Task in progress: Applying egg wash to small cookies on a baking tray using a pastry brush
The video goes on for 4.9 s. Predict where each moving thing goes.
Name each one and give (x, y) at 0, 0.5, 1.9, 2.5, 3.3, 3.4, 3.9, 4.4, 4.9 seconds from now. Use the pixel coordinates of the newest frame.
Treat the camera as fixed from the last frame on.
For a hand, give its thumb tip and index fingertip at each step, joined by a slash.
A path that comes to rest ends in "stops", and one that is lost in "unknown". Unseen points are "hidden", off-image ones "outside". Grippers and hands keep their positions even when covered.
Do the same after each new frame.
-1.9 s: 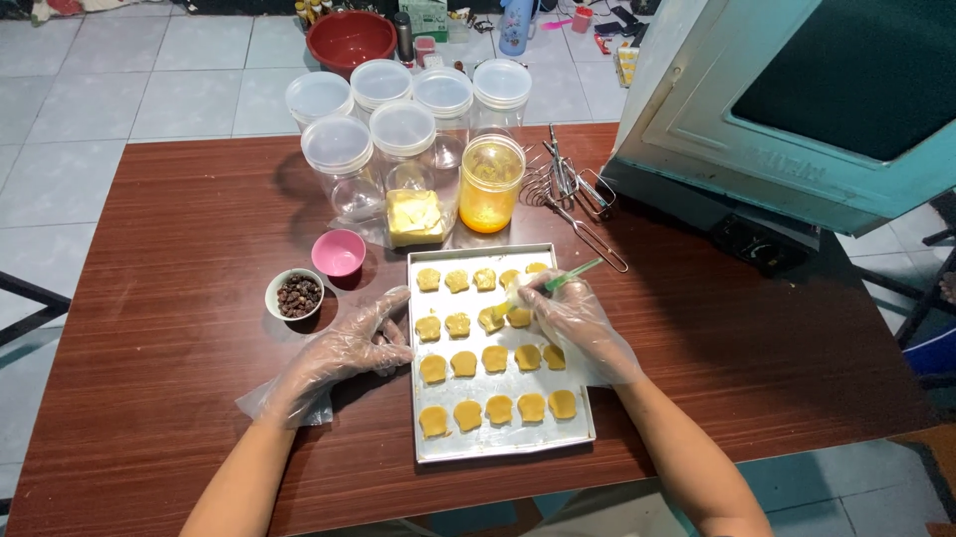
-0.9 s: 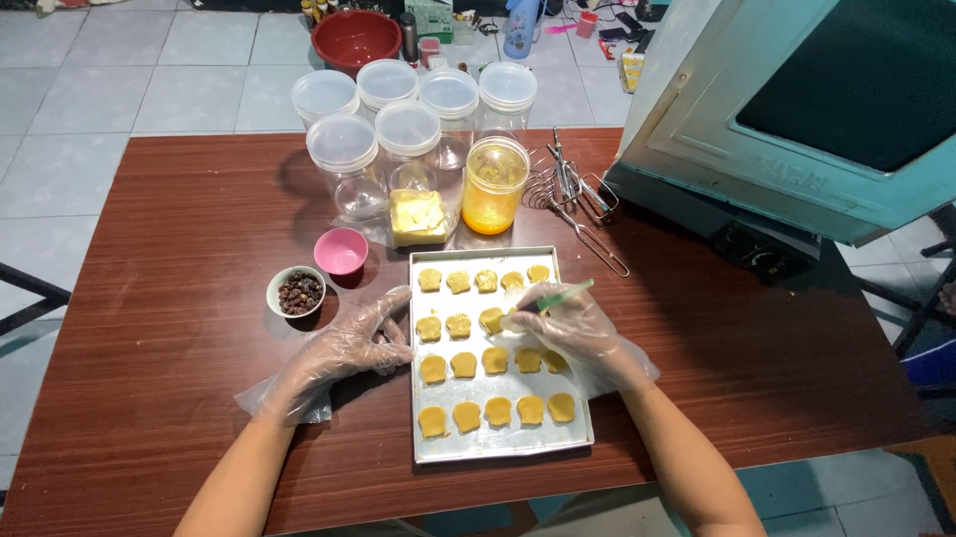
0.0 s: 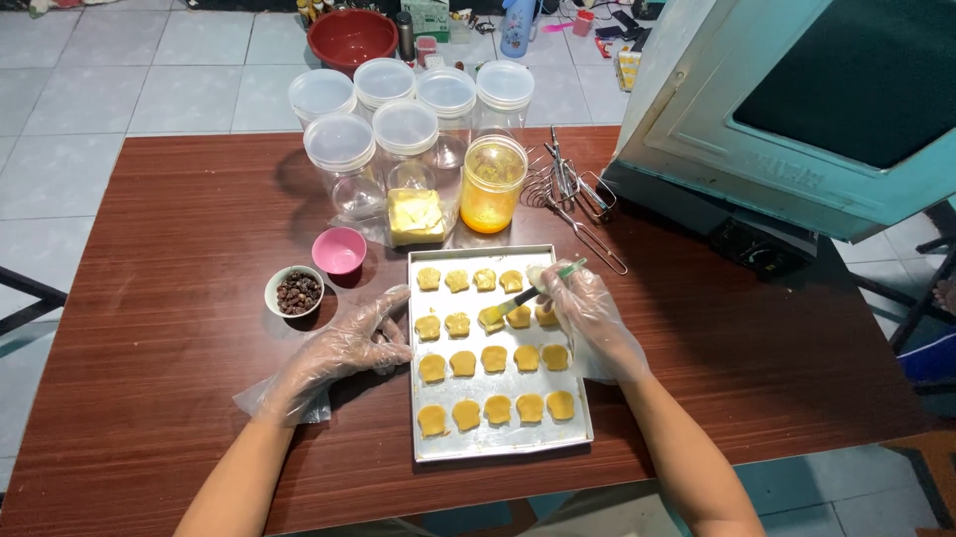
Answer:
green-handled pastry brush: (533, 291) (548, 281) (542, 290) (540, 295) (551, 290) (552, 289) (545, 295) (538, 317) (547, 291)
left hand: (419, 354)/(423, 291) (415, 351)/(416, 285) (421, 359)/(426, 286) (415, 356)/(416, 296) (411, 356)/(407, 302) stops
right hand: (538, 270)/(532, 287) (554, 265)/(547, 279) (527, 285)/(534, 291) (517, 302)/(526, 300) (525, 292)/(529, 292) (524, 295)/(526, 288) (513, 303)/(522, 305) (511, 326)/(506, 315) (522, 290)/(532, 294)

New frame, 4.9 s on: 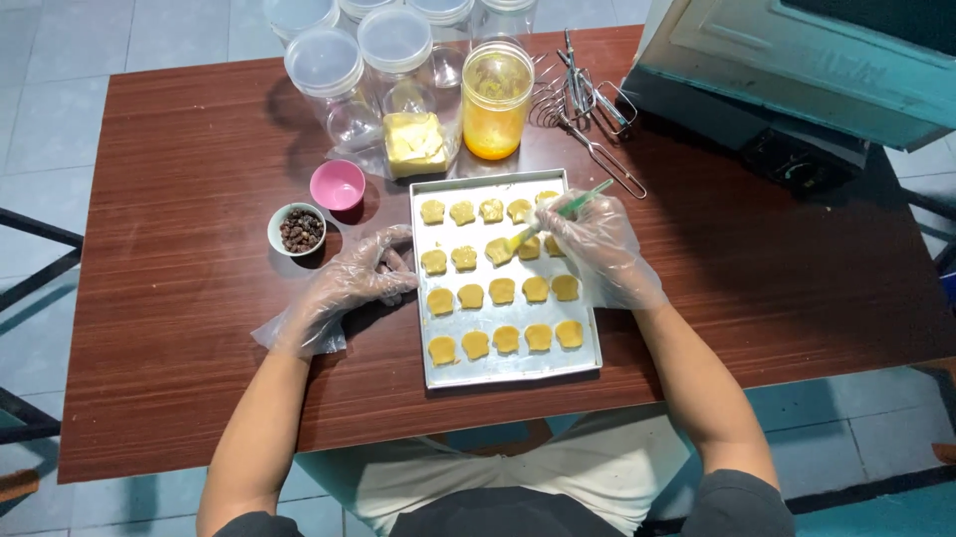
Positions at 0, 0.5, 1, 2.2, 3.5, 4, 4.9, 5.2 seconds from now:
green-handled pastry brush: (556, 215) (550, 236) (544, 244) (563, 210) (546, 225) (565, 230) (546, 252) (555, 241)
left hand: (419, 286)/(411, 237) (423, 287)/(412, 238) (421, 289)/(415, 239) (422, 263)/(415, 219) (418, 269)/(419, 244) (418, 270)/(415, 240) (433, 279)/(432, 232) (427, 278)/(425, 237)
right hand: (529, 215)/(540, 218) (514, 254)/(518, 247) (516, 256)/(513, 254) (541, 215)/(551, 213) (517, 228)/(529, 227) (534, 227)/(546, 227) (516, 250)/(523, 261) (522, 246)/(525, 246)

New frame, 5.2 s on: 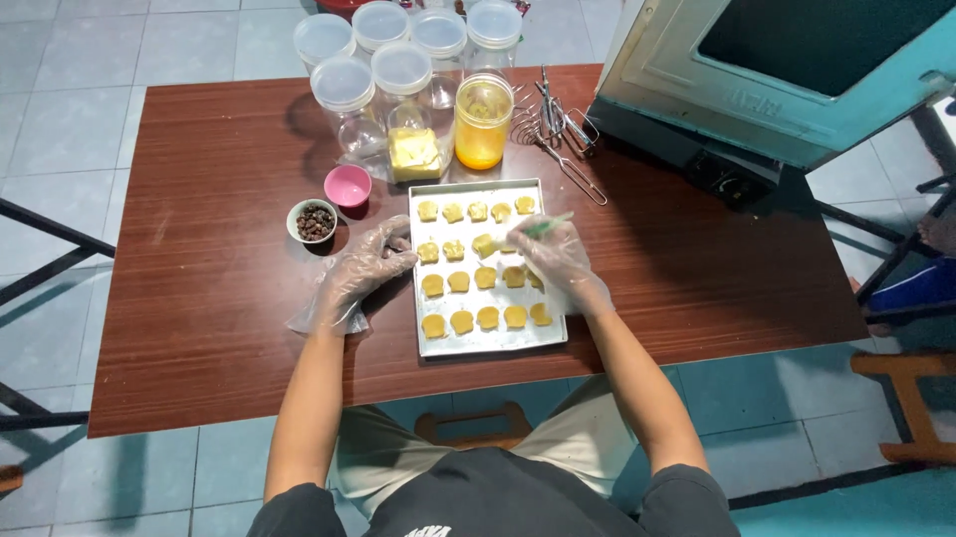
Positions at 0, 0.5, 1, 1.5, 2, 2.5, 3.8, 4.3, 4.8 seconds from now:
green-handled pastry brush: (529, 233) (527, 248) (527, 239) (528, 227) (529, 241) (528, 227) (517, 250) stops
right hand: (501, 235)/(504, 237) (511, 238)/(518, 242) (502, 233)/(509, 240) (501, 224)/(508, 225) (493, 249)/(497, 248) (504, 232)/(509, 231) (494, 259)/(496, 260) (488, 241)/(492, 246) (500, 247)/(503, 245)

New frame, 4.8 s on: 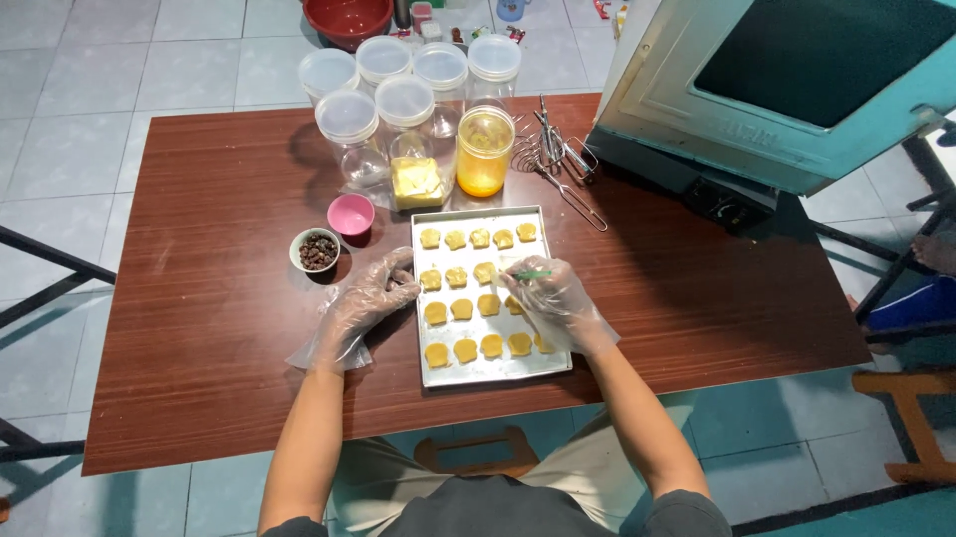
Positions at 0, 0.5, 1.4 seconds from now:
green-handled pastry brush: (521, 276) (531, 259) (527, 264)
right hand: (502, 275)/(506, 273) (507, 255)/(516, 259) (501, 266)/(507, 265)

